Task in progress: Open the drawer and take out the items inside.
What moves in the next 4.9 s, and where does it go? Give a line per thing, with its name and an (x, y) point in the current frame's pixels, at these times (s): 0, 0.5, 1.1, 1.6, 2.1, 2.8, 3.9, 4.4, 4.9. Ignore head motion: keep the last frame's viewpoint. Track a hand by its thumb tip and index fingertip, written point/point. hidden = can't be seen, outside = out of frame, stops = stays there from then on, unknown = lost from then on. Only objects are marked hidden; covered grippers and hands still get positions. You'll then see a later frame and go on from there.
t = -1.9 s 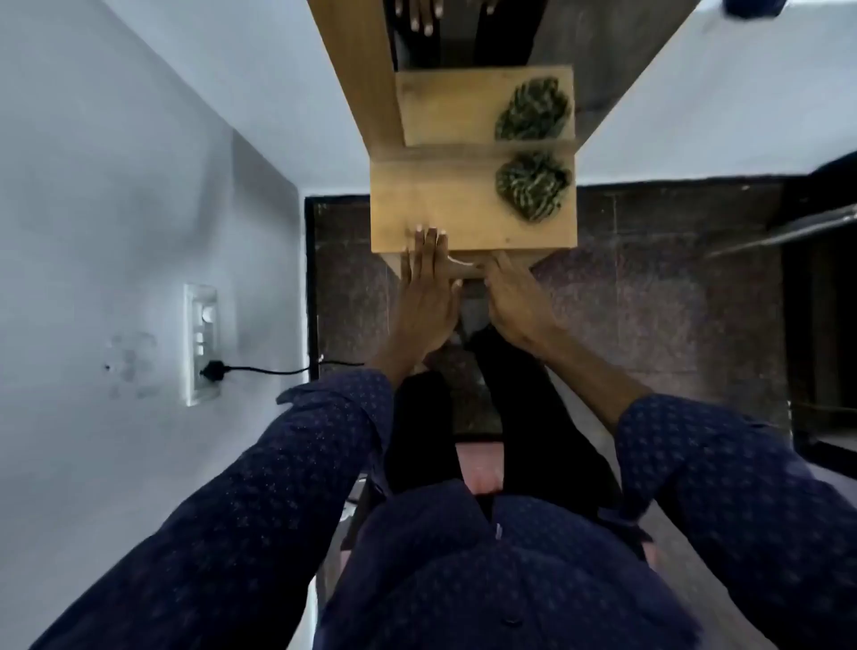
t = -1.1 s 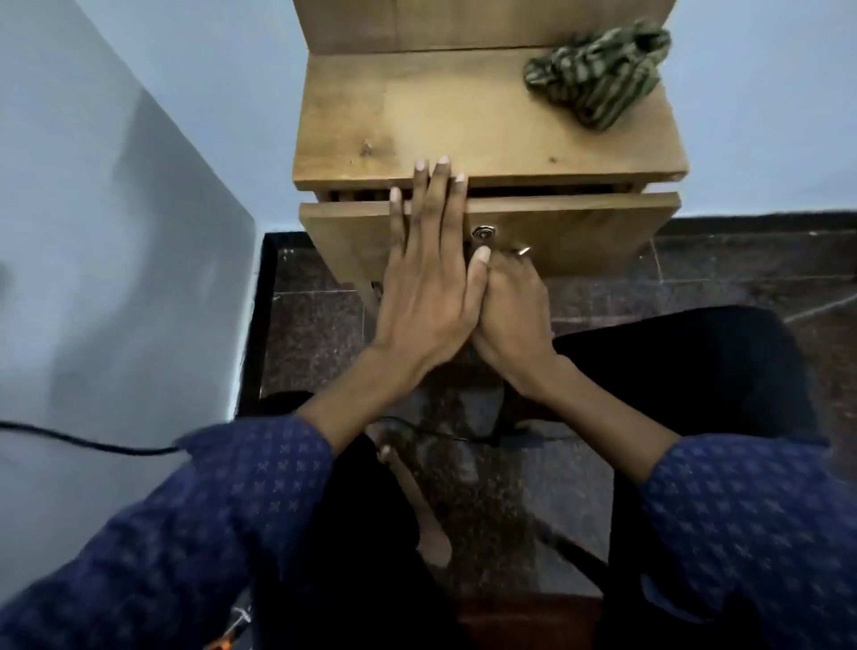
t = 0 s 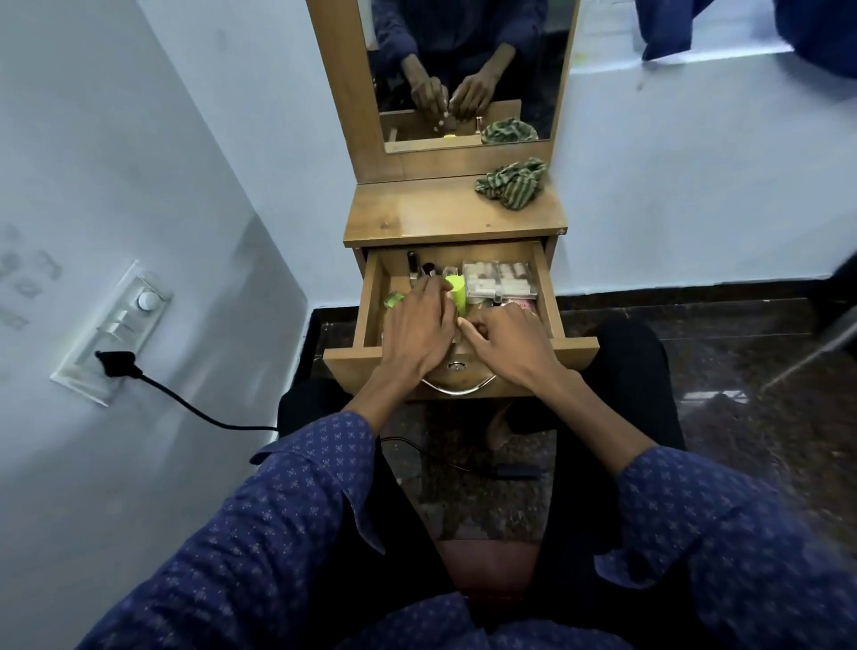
clear plastic cosmetics case: (498, 281) (498, 281) (501, 268) (476, 256) (415, 229) (373, 188) stops
left hand: (447, 289)/(443, 287) (466, 267)/(460, 275) (477, 273)/(469, 278) (445, 253)/(441, 263) (389, 241)/(382, 238) (355, 211)/(355, 207) (463, 292)/(445, 279) (460, 315)/(454, 281) (452, 287)/(430, 264)
right hand: (463, 320)/(475, 342) (491, 275)/(490, 292) (528, 265)/(517, 270) (491, 265)/(496, 259) (441, 261)/(443, 238) (400, 213)/(401, 201) (490, 254)/(483, 254) (480, 291)/(480, 280) (468, 305)/(475, 278)

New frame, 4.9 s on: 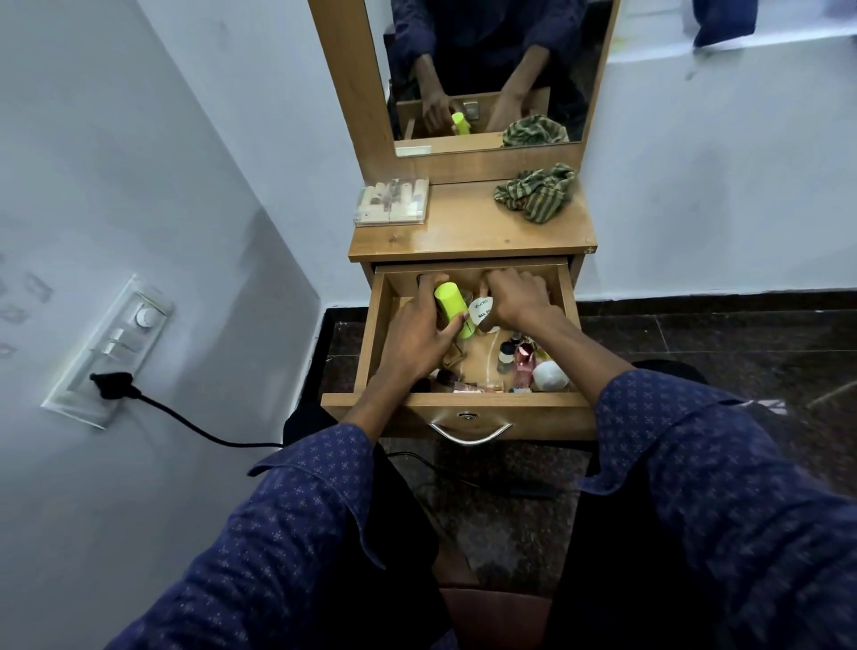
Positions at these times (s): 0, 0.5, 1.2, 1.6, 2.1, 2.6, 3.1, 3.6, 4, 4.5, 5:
neon green bottle: (454, 308) (425, 266) (437, 184) (437, 170) stops
round white cream jar: (479, 311) (471, 276) (468, 189) stops
clear nail polish with tall black cap: (423, 289) (423, 289) (423, 289) (423, 289) (423, 289) (417, 284) (414, 293) (398, 271) (362, 221) stops
clear nail polish with wide dark cap: (441, 299) (441, 299) (441, 299) (441, 299) (441, 299) (443, 301) (443, 300) (422, 257) (389, 214) (380, 217) (380, 217)
left hand: (464, 313)/(441, 286) (437, 267)/(410, 241) (446, 191)/(438, 156) (443, 179)/(436, 144) (433, 217)/(422, 195) (422, 282)/(409, 268) (419, 286)/(415, 281) (392, 261)/(386, 252) (362, 209)/(357, 205) (358, 203)/(354, 200) (362, 214)/(349, 196)
right hand: (482, 328)/(491, 298) (463, 291)/(473, 257) (458, 201)/(480, 183) (454, 195)/(482, 178) (447, 218)/(460, 198) (439, 296)/(447, 285) (444, 299)/(449, 287) (420, 252)/(422, 240) (386, 210)/(388, 200) (378, 210)/(381, 200) (384, 220)/(385, 196)

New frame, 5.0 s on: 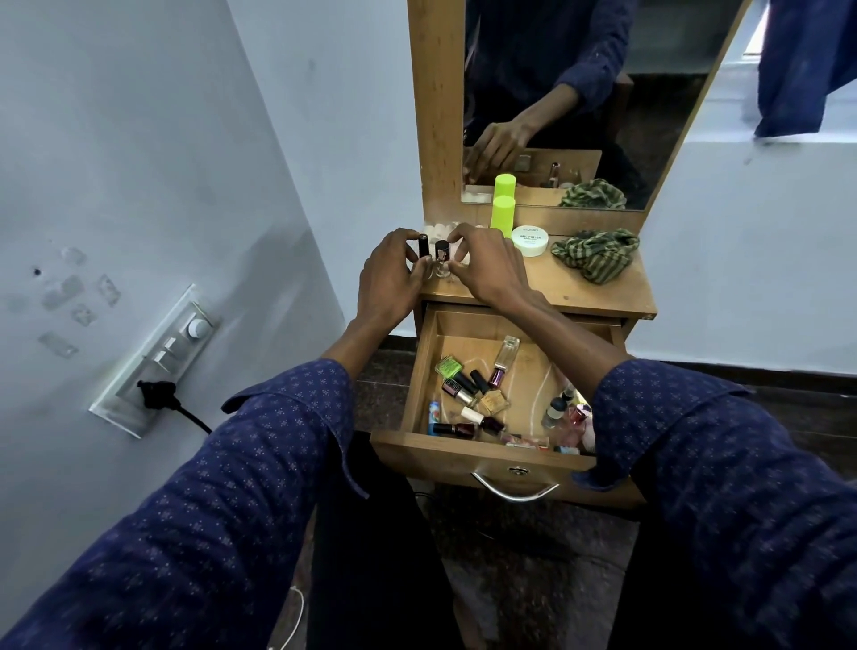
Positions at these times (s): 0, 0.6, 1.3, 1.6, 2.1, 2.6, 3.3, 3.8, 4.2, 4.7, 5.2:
green nail polish: (454, 371) (454, 371) (464, 353) (461, 344) (458, 339) (447, 316) (436, 275) stops
clear perfume bottle with red cap: (503, 360) (503, 360) (493, 364) (495, 344) (520, 346) (523, 354) (476, 257) (466, 251) stops
left hand: (430, 255)/(418, 236) (444, 378)/(456, 351) (444, 376)/(456, 346) (452, 365)/(455, 338) (462, 353)/(454, 329) (455, 328)/(440, 312) (448, 285)/(424, 267) (451, 288)/(420, 267) (453, 330)/(438, 309) (456, 391)/(465, 375) (459, 387)/(467, 366)
right hand: (449, 263)/(453, 240) (499, 358)/(483, 353) (501, 359)/(495, 348) (502, 350)/(498, 336) (517, 347)/(518, 336) (519, 355)/(522, 338) (476, 260)/(481, 232) (473, 261)/(473, 232) (495, 283)/(491, 274) (490, 383)/(499, 374) (481, 389)/(506, 388)

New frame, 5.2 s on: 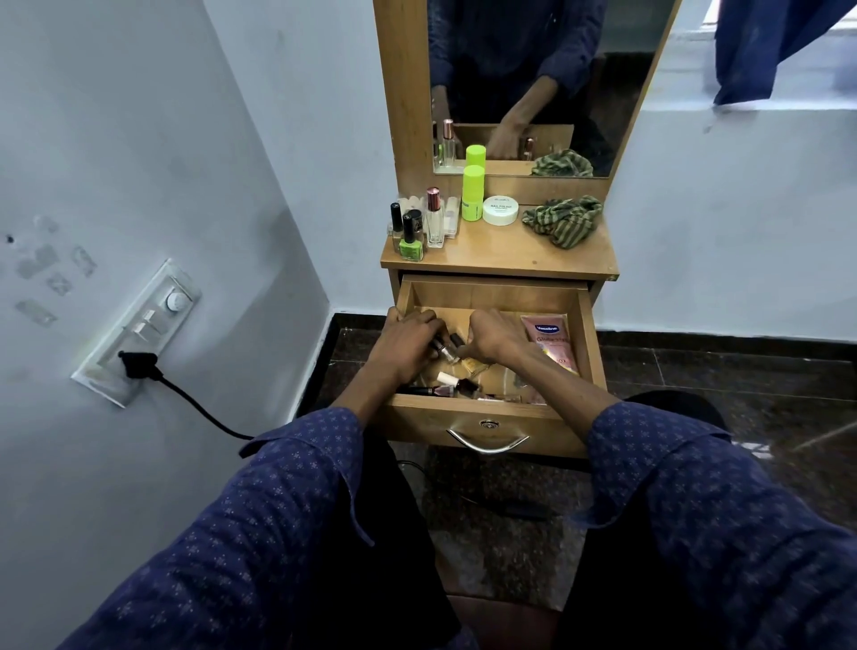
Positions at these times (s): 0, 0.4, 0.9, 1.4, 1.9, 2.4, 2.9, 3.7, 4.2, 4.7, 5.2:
small dark glitter nail polish: (442, 348) (437, 310) (442, 240) (438, 238) stops
yellow nail polish with black cap: (467, 352) (469, 328) (461, 236) (454, 230) (448, 229) stops
dark red nail polish with black cap: (430, 390) (430, 390) (430, 390) (430, 390) (430, 390) (430, 390) (430, 384) (430, 375) (444, 364) (449, 258) (450, 242)
dark nail polish with white cap: (458, 383) (458, 383) (458, 383) (458, 383) (458, 383) (458, 383) (458, 383) (448, 376) (456, 365) (480, 257) (476, 221)
left hand: (435, 352)/(442, 331) (430, 320)/(441, 303) (441, 247)/(445, 227) (432, 248)/(439, 228) (429, 244)/(435, 223) (446, 279)/(451, 259) (439, 383)/(430, 371) (434, 378)/(435, 375) (442, 372)/(439, 360) (453, 255)/(445, 246) (453, 235)/(448, 222)
right hand: (456, 352)/(480, 350) (462, 325)/(478, 326) (463, 232)/(472, 229) (459, 225)/(462, 219) (451, 227)/(458, 219) (469, 259)/(473, 246) (461, 379)/(462, 375) (458, 390)/(457, 384) (460, 371)/(459, 365) (479, 257)/(484, 249) (477, 223)/(479, 217)

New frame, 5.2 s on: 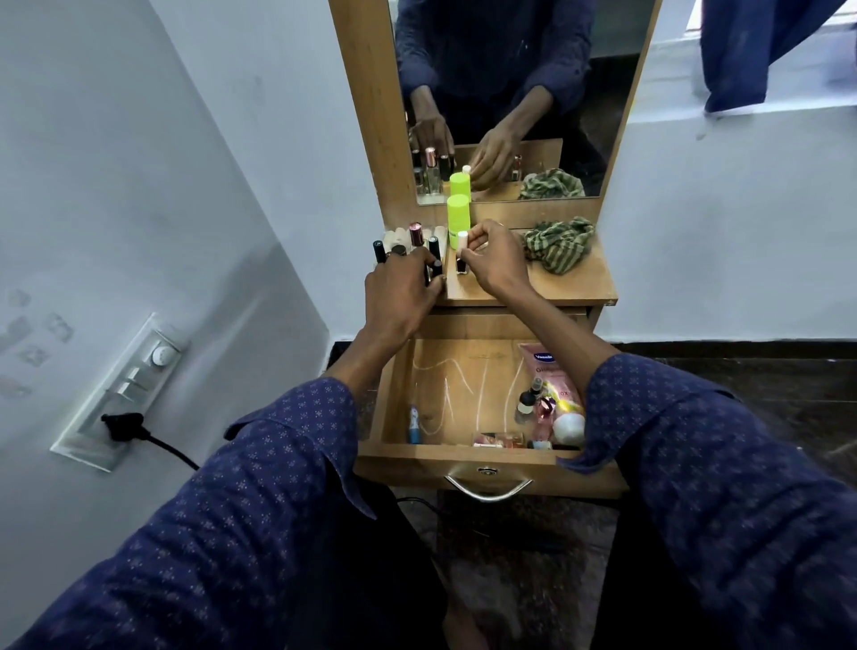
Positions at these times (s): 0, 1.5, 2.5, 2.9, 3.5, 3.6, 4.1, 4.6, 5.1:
blue lip balm tube: (414, 426) hidden (430, 425) (425, 415) (462, 263) (460, 260) (452, 256) (452, 245) (451, 243)
red lip balm tube: (498, 440) hidden (462, 391) (466, 377) (484, 250) (480, 245) (471, 242) stops
left hand: (439, 270)/(433, 257) (422, 398)/(413, 394) (430, 412)/(438, 403) (435, 403)/(440, 394) (474, 247)/(469, 235) (470, 241)/(466, 228) (453, 235)/(451, 231) (460, 236)/(454, 220) (516, 370)/(527, 355)
right hand: (464, 255)/(466, 248) (494, 427)/(481, 432) (466, 372)/(463, 368) (472, 362)/(471, 354) (493, 226)/(497, 217) (485, 226)/(490, 216) (470, 231)/(472, 215) (485, 243)/(489, 222) (533, 357)/(541, 345)

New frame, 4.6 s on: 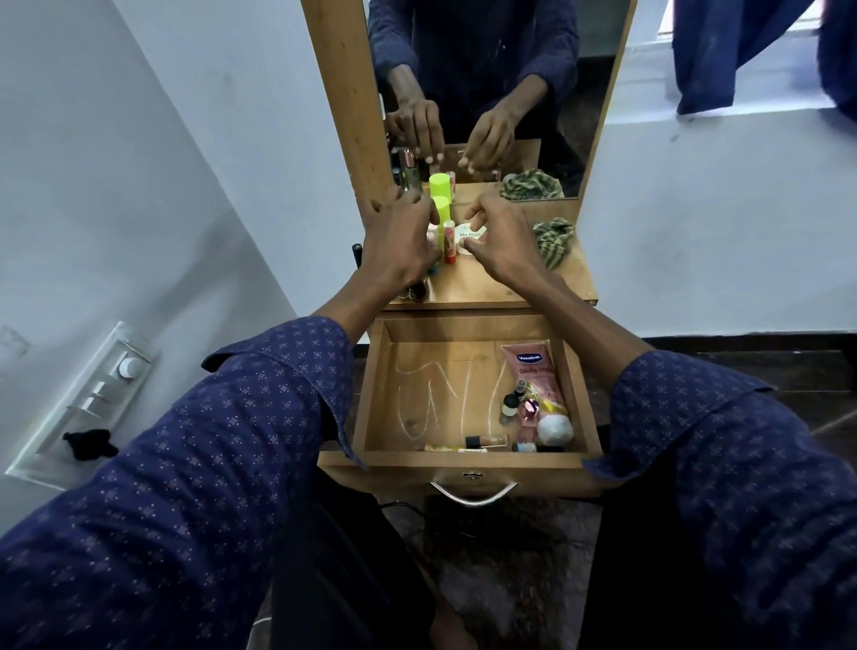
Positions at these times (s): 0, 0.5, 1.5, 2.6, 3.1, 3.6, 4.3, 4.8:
small clear bottle with dark cap: (509, 409) (509, 409) (502, 408) (444, 277) hidden hidden (436, 273) (436, 273)
pink perfume bottle: (528, 422) (528, 422) (525, 414) (470, 262) (455, 254) stops
left hand: (440, 239)/(434, 222) (500, 374)/(511, 358) (496, 422)/(502, 405) (443, 281)/(438, 262) (431, 256)/(434, 255) (435, 259)/(430, 255) (471, 331)/(471, 326) (483, 438)/(487, 436)
right hand: (466, 246)/(469, 225) (516, 359)/(524, 348) (514, 418)/(527, 367) (461, 259)/(481, 228) (452, 247)/(472, 208) (438, 261)/(471, 240) (484, 331)/(498, 328) (522, 422)/(519, 399)

